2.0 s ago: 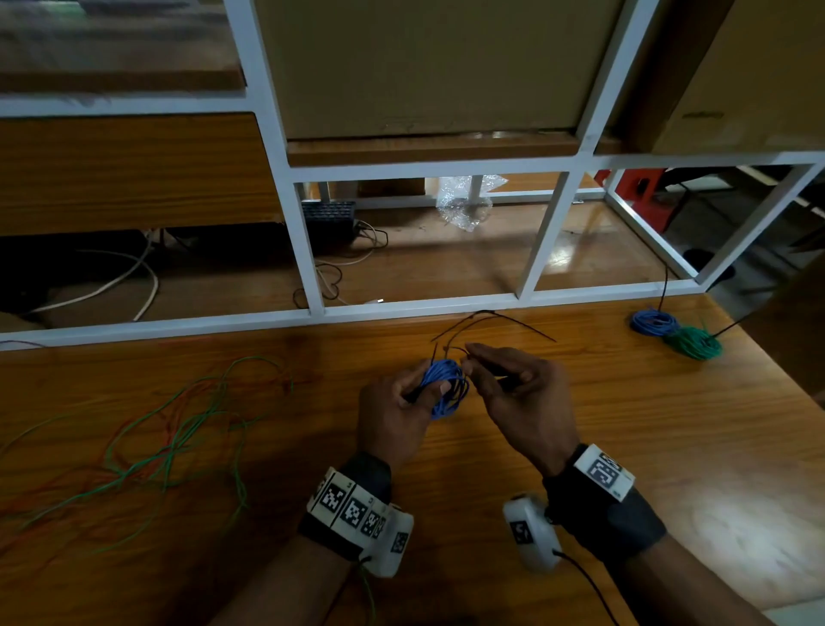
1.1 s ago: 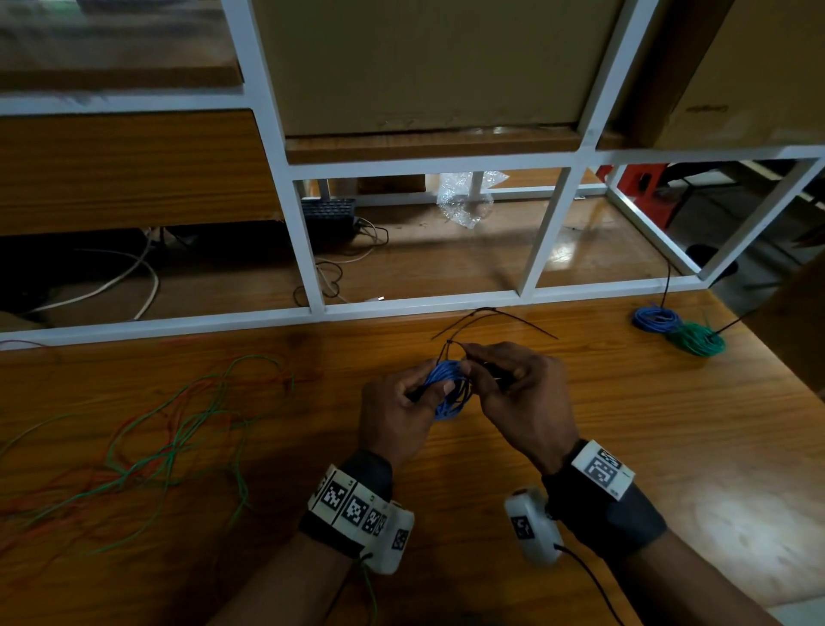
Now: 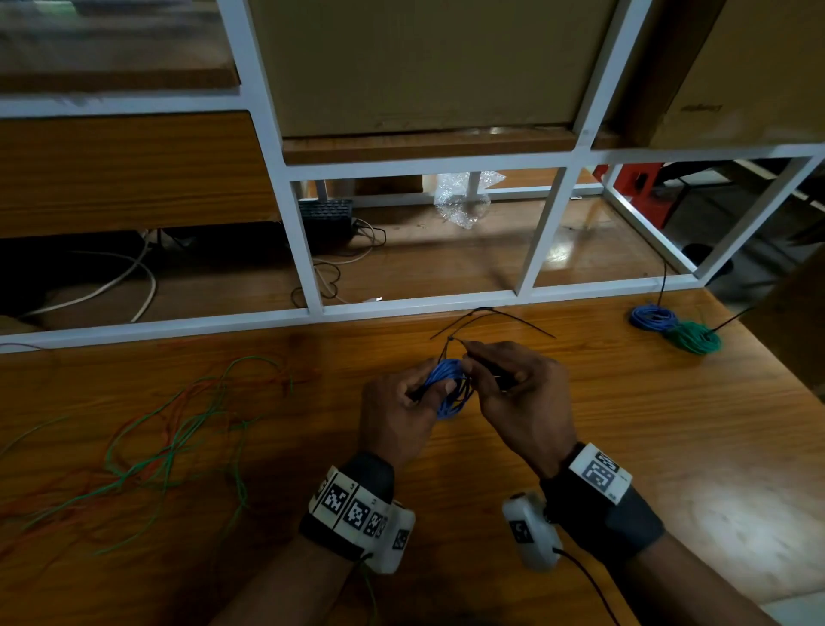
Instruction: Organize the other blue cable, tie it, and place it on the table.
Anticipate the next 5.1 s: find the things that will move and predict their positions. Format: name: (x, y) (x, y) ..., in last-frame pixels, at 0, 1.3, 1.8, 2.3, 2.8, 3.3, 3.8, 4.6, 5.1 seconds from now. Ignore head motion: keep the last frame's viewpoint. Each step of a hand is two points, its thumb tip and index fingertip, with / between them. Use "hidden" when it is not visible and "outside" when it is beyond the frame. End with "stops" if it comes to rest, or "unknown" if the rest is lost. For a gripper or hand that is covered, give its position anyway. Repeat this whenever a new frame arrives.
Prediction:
coiled blue cable: (447, 388) (463, 395) (469, 401) (466, 398) (491, 405) (522, 414) (544, 420) (579, 387) (726, 351)
black zip tie: (450, 341) (460, 360) (495, 331) (486, 363) (513, 327) (551, 327) (565, 339) (588, 307) (763, 306)
left hand: (448, 377)/(439, 357) (465, 387)/(455, 350) (471, 389)/(469, 354) (463, 382)/(455, 353) (492, 387)/(487, 353) (528, 392)/(522, 361) (550, 405)/(536, 377) (576, 363)/(564, 351) (621, 360)/(613, 366)
right hand: (471, 362)/(468, 346) (466, 353)/(465, 350) (527, 280)/(525, 292) (495, 361)/(475, 336) (501, 338)/(489, 349) (535, 339)/(528, 355) (549, 345)/(541, 364) (611, 362)/(584, 355) (738, 348)/(738, 360)

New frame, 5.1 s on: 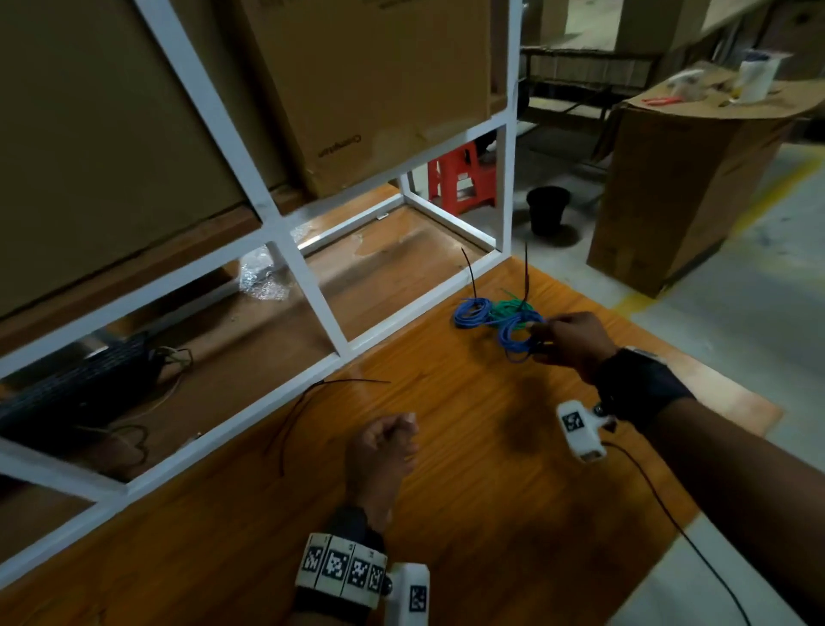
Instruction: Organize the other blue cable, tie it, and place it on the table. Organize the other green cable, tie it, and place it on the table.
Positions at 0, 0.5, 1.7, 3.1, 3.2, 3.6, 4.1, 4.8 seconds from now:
coiled blue cable: (520, 333) (530, 358) hidden hidden hidden hidden hidden hidden
black zip tie: (526, 278) (544, 311) hidden hidden hidden hidden hidden hidden
left hand: (408, 412)/(411, 416) (396, 433)/(396, 433) outside outside outside outside outside outside
right hand: (526, 326)/(533, 335) (539, 342)/(570, 351) outside outside outside outside outside outside

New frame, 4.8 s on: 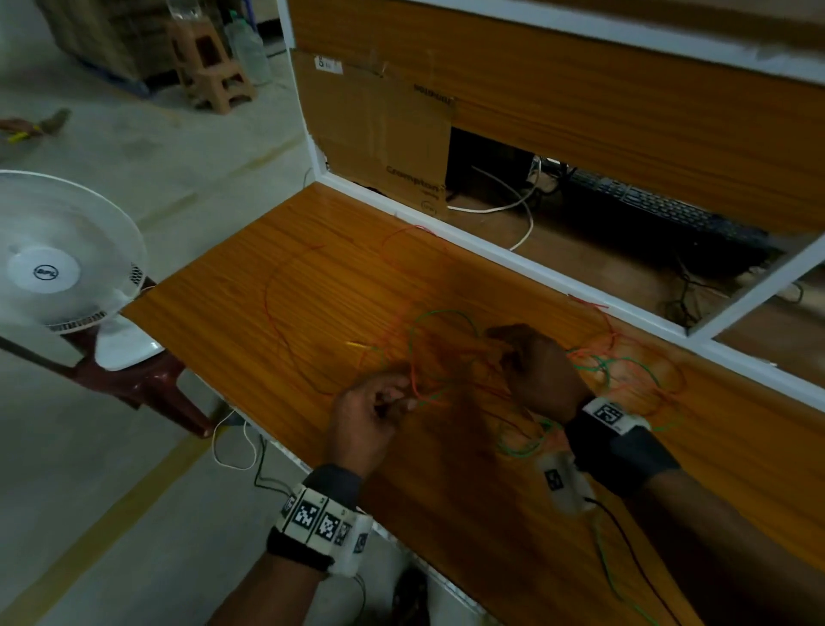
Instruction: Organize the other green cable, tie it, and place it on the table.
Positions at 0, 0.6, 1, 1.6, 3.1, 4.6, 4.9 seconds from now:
long green cable: (490, 387) (524, 388) (614, 435) (792, 438) outside (720, 478) (722, 458)
thin red cable: (425, 368) (438, 358) (556, 391) (712, 399) (727, 441) (704, 440) (673, 414)
left hand: (411, 403)/(409, 386) (428, 375)/(415, 356) (601, 369)/(599, 355) (748, 387)/(719, 347) (749, 423)/(766, 417) (761, 436)/(772, 433) (661, 432)/(686, 442)
right hand: (501, 358)/(484, 336) (566, 319)/(538, 313) (683, 270)/(666, 253) outside outside outside/(790, 457) outside

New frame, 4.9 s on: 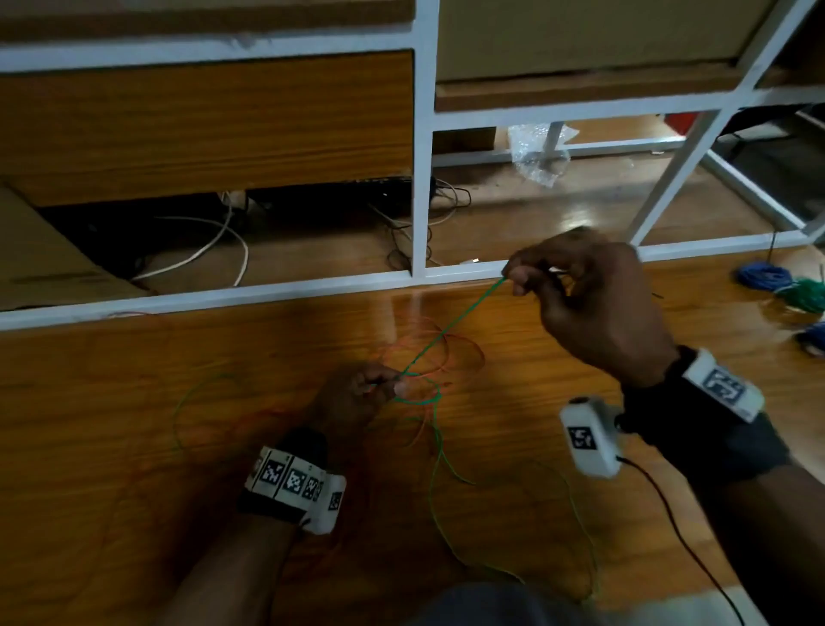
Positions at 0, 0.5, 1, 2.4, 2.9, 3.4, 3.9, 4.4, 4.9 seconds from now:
long green cable: (432, 387) (445, 379) (457, 349) (452, 301) (431, 313) (418, 378) (432, 324) (457, 383) (482, 344)
thin red cable: (400, 368) (415, 374) (414, 395) (406, 352) (419, 359) (411, 365) (412, 332) (429, 328) (422, 333)
left hand: (401, 387)/(411, 389) (440, 355)/(445, 346) (416, 363)/(419, 356) (386, 331)/(382, 334) (415, 318)/(411, 319) (431, 314)/(434, 320) (381, 349)/(389, 358) (448, 381)/(454, 384) (399, 385)/(403, 382)
right hand: (524, 272)/(513, 285) (475, 332)/(483, 353) (506, 315)/(504, 327) (573, 287)/(563, 279) (485, 280)/(552, 160) (467, 325)/(460, 313) (582, 273)/(577, 262) (472, 397)/(450, 383) (619, 305)/(602, 291)

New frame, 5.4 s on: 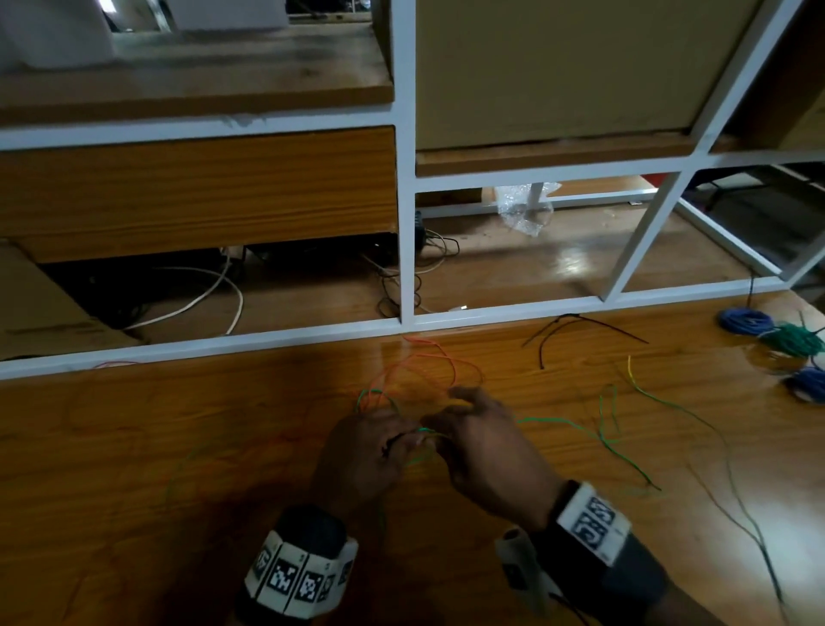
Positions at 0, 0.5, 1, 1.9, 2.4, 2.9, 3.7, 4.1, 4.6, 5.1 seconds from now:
long green cable: (428, 431) (419, 396) (438, 457) (421, 427) (426, 450) (421, 451) (424, 432) (447, 443) (545, 387) (471, 434)
thin red cable: (406, 374) (366, 398) (380, 386) (381, 394) (387, 394) (385, 402) (390, 400) (361, 424) (383, 411) (401, 430)
left hand: (418, 433)/(421, 433) (389, 445)/(381, 444) (414, 452)/(408, 408) (401, 443)/(401, 441) (415, 445)/(420, 447) (414, 449)/(413, 463) (381, 419)/(382, 439) (317, 432)/(320, 445) (407, 438)/(402, 459) (371, 460)/(368, 469)
right hand: (434, 444)/(424, 432) (509, 344)/(498, 346) (428, 419)/(431, 407) (443, 420)/(438, 420) (429, 439)/(427, 445) (423, 442)/(401, 428) (461, 437)/(465, 434) (593, 443)/(580, 426) (429, 468)/(412, 445) (575, 421)/(557, 419)

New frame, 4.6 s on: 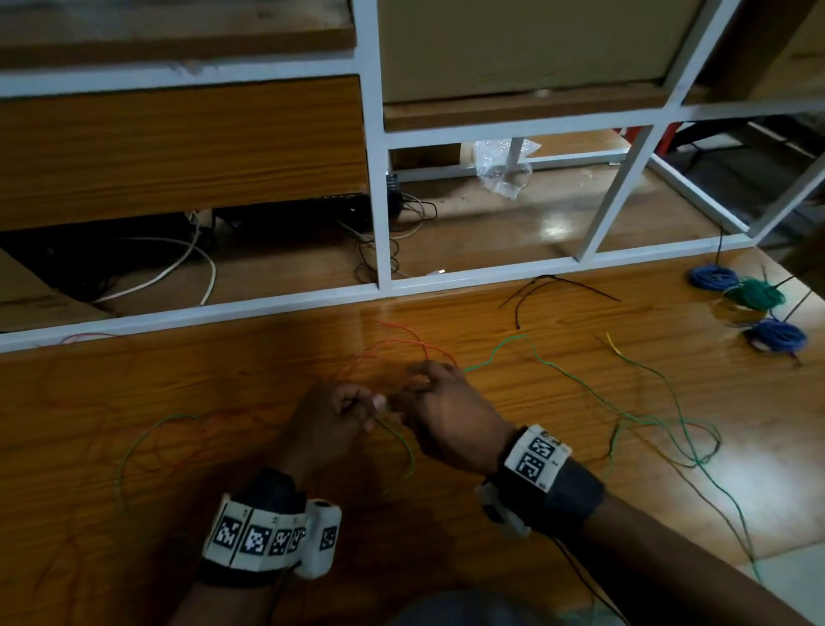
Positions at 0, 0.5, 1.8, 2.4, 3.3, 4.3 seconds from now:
long green cable: (516, 342) (445, 390) (431, 374) (415, 359) (409, 378) (563, 352)
thin red cable: (355, 368) (365, 393) (311, 403) (252, 415) stops
left hand: (383, 395)/(379, 415) (348, 418)/(345, 426) (353, 384)/(355, 400) (363, 382)/(369, 378) (378, 391)/(382, 390) (418, 422)/(430, 424)
right hand: (405, 423)/(389, 403) (545, 374)/(528, 373) (511, 374)/(496, 366) (483, 347)/(464, 354) (468, 389)/(441, 384) (582, 316)/(566, 317)

